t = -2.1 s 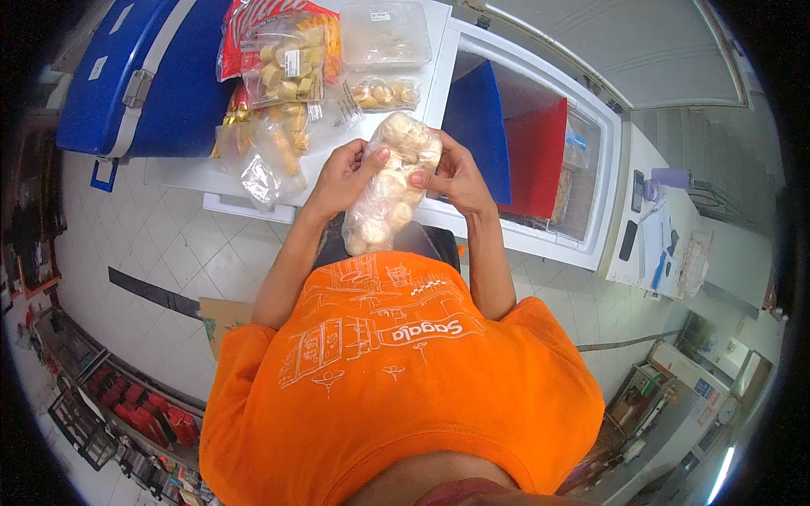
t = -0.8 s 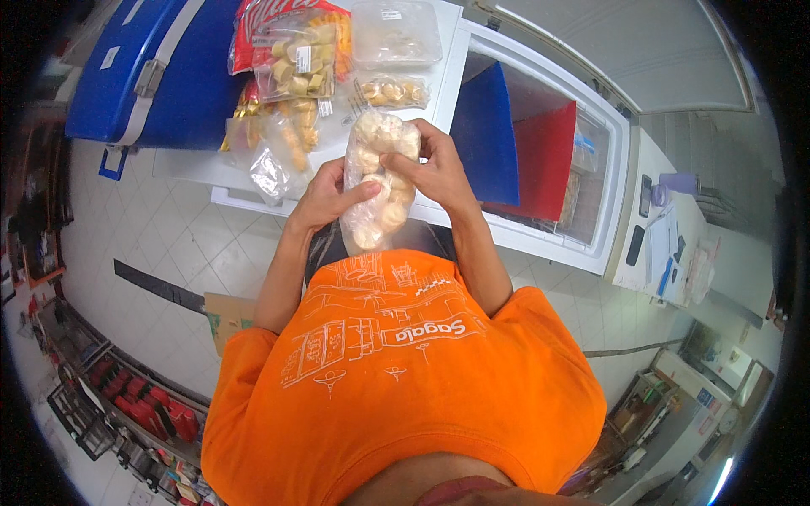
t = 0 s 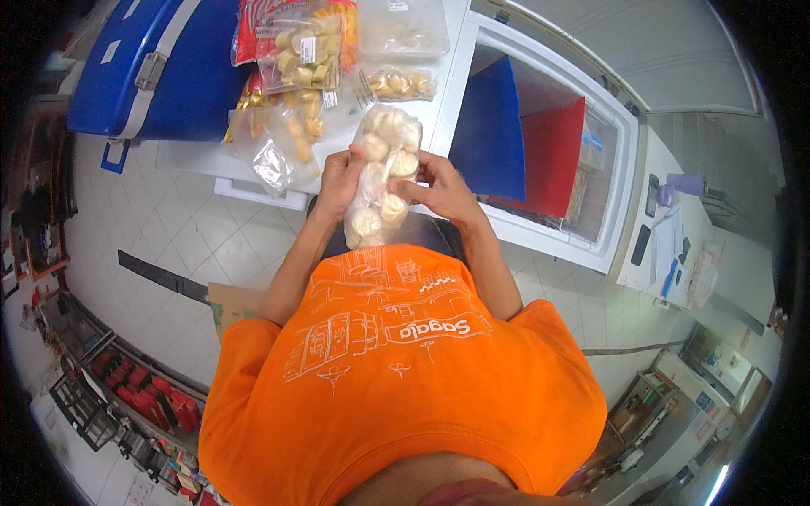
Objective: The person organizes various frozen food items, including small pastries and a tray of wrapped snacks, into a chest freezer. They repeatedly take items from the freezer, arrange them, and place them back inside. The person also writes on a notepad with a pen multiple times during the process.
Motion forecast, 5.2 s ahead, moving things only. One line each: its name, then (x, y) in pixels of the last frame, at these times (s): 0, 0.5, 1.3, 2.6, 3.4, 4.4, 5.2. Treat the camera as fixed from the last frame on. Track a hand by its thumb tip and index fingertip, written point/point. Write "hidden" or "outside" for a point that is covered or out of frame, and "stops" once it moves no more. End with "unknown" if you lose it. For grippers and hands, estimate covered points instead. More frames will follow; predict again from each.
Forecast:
clear bag of round white pastries: (382, 175) (381, 175) (386, 176) (384, 168) (395, 156) (391, 147) (386, 131)
left hand: (357, 143)/(379, 159) (378, 192)/(378, 178) (384, 196)/(382, 176) (385, 232)/(377, 188) (370, 176)/(378, 168) (377, 189)/(383, 168) (371, 178)/(370, 152)
right hand: (390, 187)/(387, 164) (391, 188)/(396, 162) (392, 220)/(395, 171) (396, 217)/(399, 169) (390, 215)/(402, 157) (403, 177)/(408, 147) (408, 187)/(408, 149)

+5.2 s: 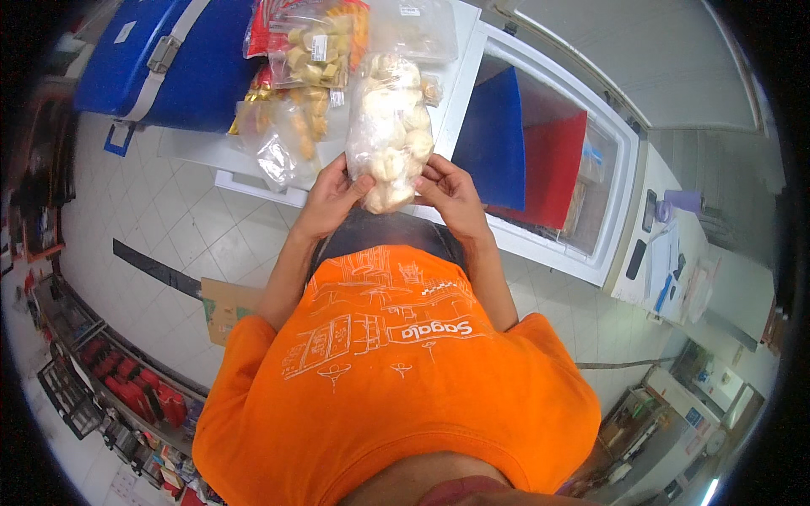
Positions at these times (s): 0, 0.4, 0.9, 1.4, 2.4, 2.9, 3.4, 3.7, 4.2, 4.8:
clear bag of round white pastries: (391, 132) (393, 124) (419, 166) (444, 220) (617, 283) (610, 236) (595, 243) (575, 226) (578, 208) (578, 208)
left hand: (373, 177)/(373, 152) (388, 188)/(376, 144) (400, 205)/(396, 177) (443, 216)/(446, 212) (610, 284)/(607, 250) (608, 262)/(603, 234) (579, 282)/(587, 235) (559, 255)/(552, 223) (492, 278)/(472, 281) (495, 325)/(480, 326)
right hand: (409, 188)/(411, 151) (398, 199)/(408, 147) (414, 180)/(429, 160) (458, 234)/(457, 221) (625, 280)/(618, 256) (620, 243)/(615, 227) (603, 243)/(591, 230) (580, 214)/(575, 214) (612, 258)/(601, 247) (667, 267)/(670, 264)

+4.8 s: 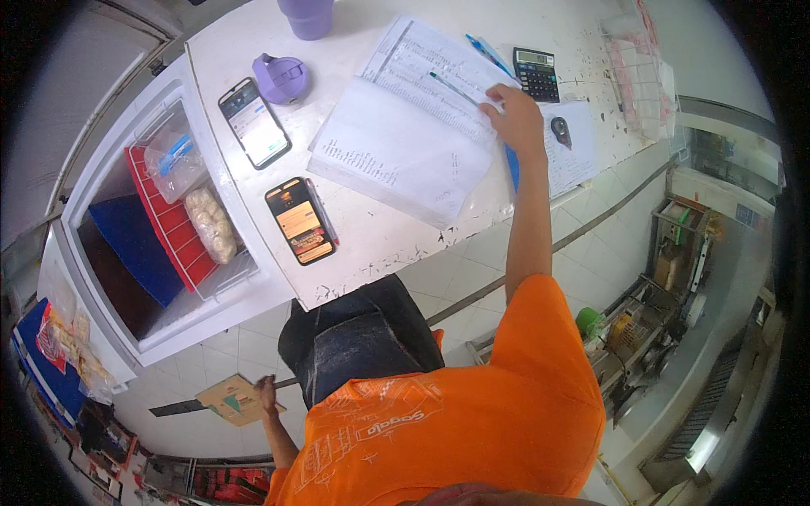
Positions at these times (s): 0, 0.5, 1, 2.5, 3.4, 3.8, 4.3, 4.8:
clear pen with green end: (461, 92) (516, 77) (495, 155) (489, 155) (496, 129) (512, 109) (527, 92) (522, 99)
left hand: (270, 375)/(268, 377) (406, 278)/(398, 262) (432, 133)/(406, 115) (422, 147)/(394, 123) (411, 150)/(393, 120) (413, 150)/(394, 120) (482, 81)/(461, 64) (470, 84)/(455, 69)
right hand: (484, 104)/(490, 93) (507, 88)/(500, 91) (504, 167)/(504, 174) (504, 169)/(501, 174) (507, 145)/(505, 153) (515, 119)/(513, 128) (495, 91)/(506, 88) (490, 97)/(502, 95)

